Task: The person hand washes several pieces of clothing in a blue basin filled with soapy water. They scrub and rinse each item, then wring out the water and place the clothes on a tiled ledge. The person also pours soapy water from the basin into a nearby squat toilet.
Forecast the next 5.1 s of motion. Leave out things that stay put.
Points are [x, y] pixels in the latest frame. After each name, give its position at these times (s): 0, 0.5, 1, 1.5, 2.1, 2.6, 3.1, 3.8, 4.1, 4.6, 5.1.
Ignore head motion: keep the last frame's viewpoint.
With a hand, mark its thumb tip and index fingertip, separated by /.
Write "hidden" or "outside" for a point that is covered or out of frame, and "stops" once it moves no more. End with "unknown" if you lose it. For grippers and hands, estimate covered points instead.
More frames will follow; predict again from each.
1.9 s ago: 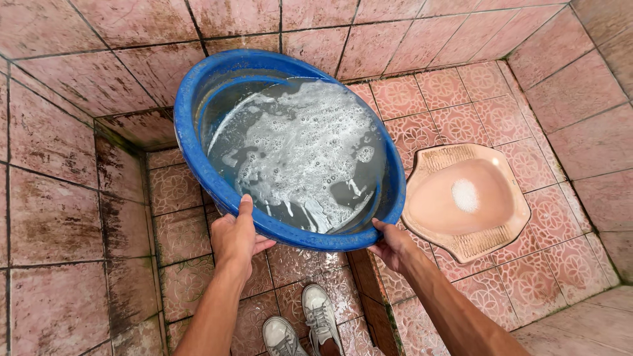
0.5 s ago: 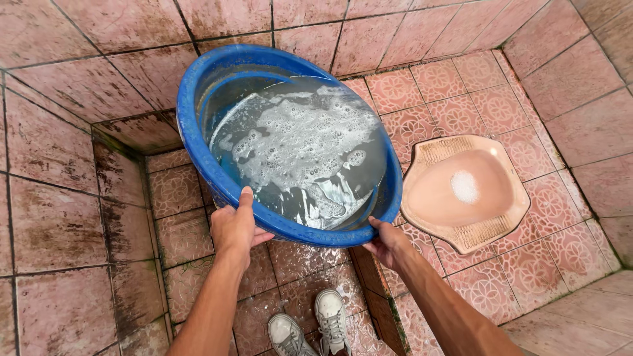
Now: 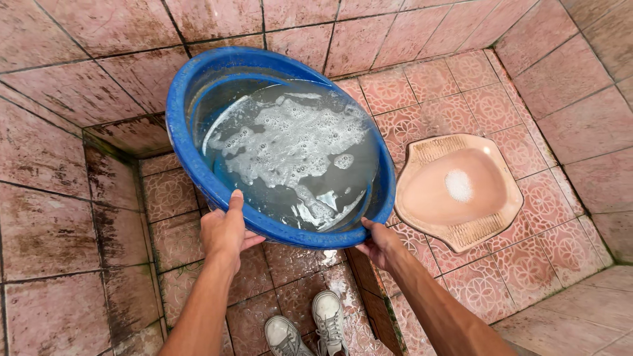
blue plastic basin: [281, 147] [277, 145] [281, 144] [281, 148] [284, 154] [279, 164] [277, 165] [272, 150] [272, 171] [275, 169] [266, 164]
left hand: [237, 191]/[249, 211] [234, 190]/[246, 211] [232, 193]/[245, 210] [231, 195]/[243, 213] [227, 217]/[235, 233] [207, 231]/[222, 247] [202, 224]/[221, 240] [185, 210]/[206, 226] [190, 235]/[209, 249] [201, 248]/[208, 258] [220, 251]/[189, 265]
right hand: [364, 219]/[355, 224] [363, 217]/[354, 225] [363, 219]/[355, 227] [362, 220]/[354, 226] [355, 228]/[352, 236] [350, 228]/[350, 232] [354, 222]/[356, 226] [350, 195]/[349, 209] [339, 235]/[345, 237] [334, 248]/[336, 252] [375, 159]/[395, 150]

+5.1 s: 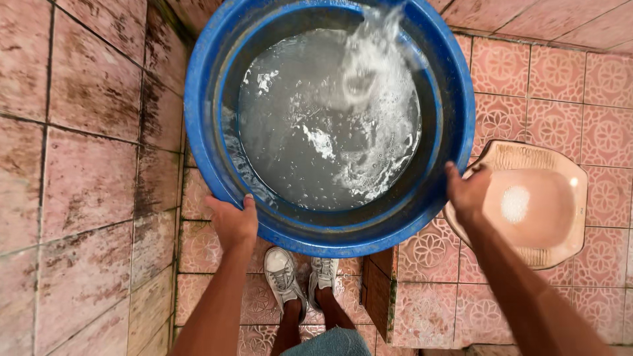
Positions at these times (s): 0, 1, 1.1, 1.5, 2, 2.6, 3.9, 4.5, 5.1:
blue plastic basin: [329, 119] [333, 137] [334, 138] [330, 146] [320, 183] [330, 161] [318, 160] stops
left hand: [246, 193]/[211, 193] [229, 200]/[191, 193] [250, 224]/[246, 233] [237, 224]/[239, 234] [213, 238]/[218, 254] [194, 177]/[201, 197] [178, 153]/[180, 175] [185, 155]/[180, 174] [180, 132]/[174, 149]
right hand: [449, 163]/[478, 163] [434, 200]/[440, 203] [430, 201]/[439, 204] [421, 220]/[425, 219] [414, 252]/[412, 259] [453, 211]/[443, 224] [457, 191]/[447, 208] [456, 194]/[444, 209] [455, 173]/[447, 186]

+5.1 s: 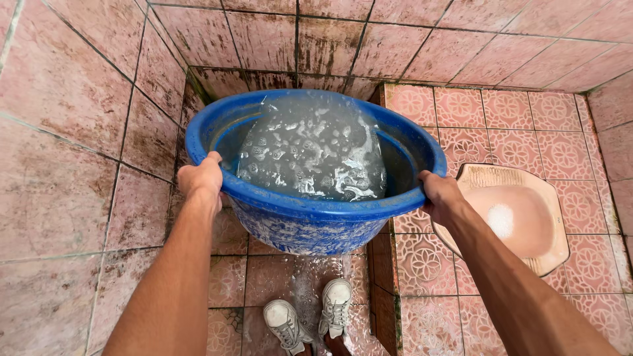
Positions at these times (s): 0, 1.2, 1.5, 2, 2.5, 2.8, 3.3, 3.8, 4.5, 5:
blue plastic basin: [315, 170] [319, 164] [319, 164] [319, 160] [319, 161] [319, 161] [317, 156] stops
left hand: [216, 154]/[210, 169] [219, 131]/[212, 144] [220, 127]/[216, 140] [219, 119]/[217, 134] [218, 113]/[219, 129] [219, 110]/[218, 129] [216, 97]/[218, 111] [218, 89]/[220, 102] stops
right hand: [420, 172]/[417, 182] [430, 153]/[427, 162] [430, 148]/[428, 157] [431, 141]/[430, 149] [433, 138]/[432, 145] [433, 137]/[431, 144] [433, 126]/[436, 134] [432, 120]/[434, 126] stops

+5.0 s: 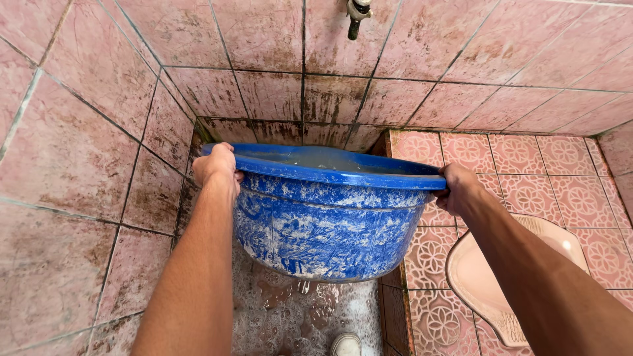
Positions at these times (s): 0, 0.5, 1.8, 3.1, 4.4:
blue plastic basin: [324, 211] [325, 211] [324, 226] [409, 220] [478, 206]
left hand: [227, 147]/[228, 157] [227, 146]/[231, 156] [219, 210]/[220, 229] [467, 182]/[450, 173] [612, 226]/[579, 211]
right hand: [442, 175]/[441, 178] [442, 175]/[443, 176] [442, 221]/[437, 245] [482, 307]/[478, 312] [524, 314]/[505, 324]

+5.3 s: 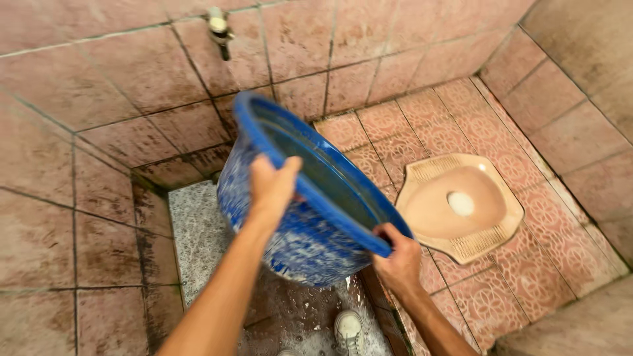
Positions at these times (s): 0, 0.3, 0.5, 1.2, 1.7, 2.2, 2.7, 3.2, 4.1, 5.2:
blue plastic basin: [312, 196] [260, 221] [266, 214] [270, 201] [248, 175] stops
metal tap with white knob: [220, 29] [220, 29] [220, 29] [220, 29] [220, 29] [220, 29] [220, 29] [220, 29] [185, 2] outside
left hand: [295, 161]/[293, 164] [174, 241]/[177, 249] [189, 250]/[170, 262] [218, 279]/[202, 279] [135, 270]/[136, 256] outside outside outside outside outside
right hand: [367, 238]/[372, 235] [302, 227]/[323, 192] [333, 222]/[355, 211] [340, 246]/[343, 239] [360, 199]/[356, 200] [255, 74]/[251, 78] [225, 66]/[230, 60] [199, 23]/outside [189, 16]/[198, 16] [322, 27]/[317, 53]

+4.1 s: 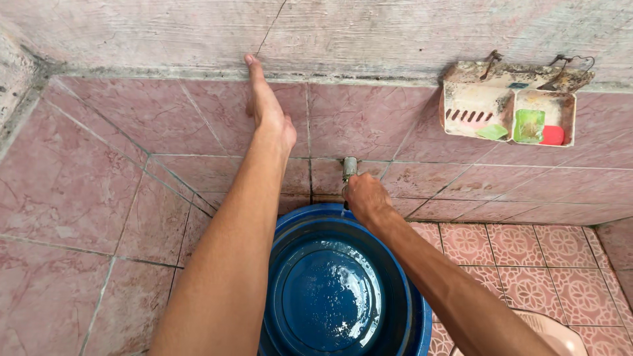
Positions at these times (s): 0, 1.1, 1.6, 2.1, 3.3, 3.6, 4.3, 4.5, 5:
metal tap with white knob: [350, 180] [363, 179] [363, 179] hidden hidden hidden hidden hidden hidden
dark gray garment with gray waistband: hidden hidden hidden hidden hidden outside [393, 355] stops
left hand: [252, 57]/[255, 86] [229, 98]/[257, 103] outside/[452, 351] outside unknown
right hand: [350, 194]/[355, 192] [470, 286]/[452, 283] outside unknown

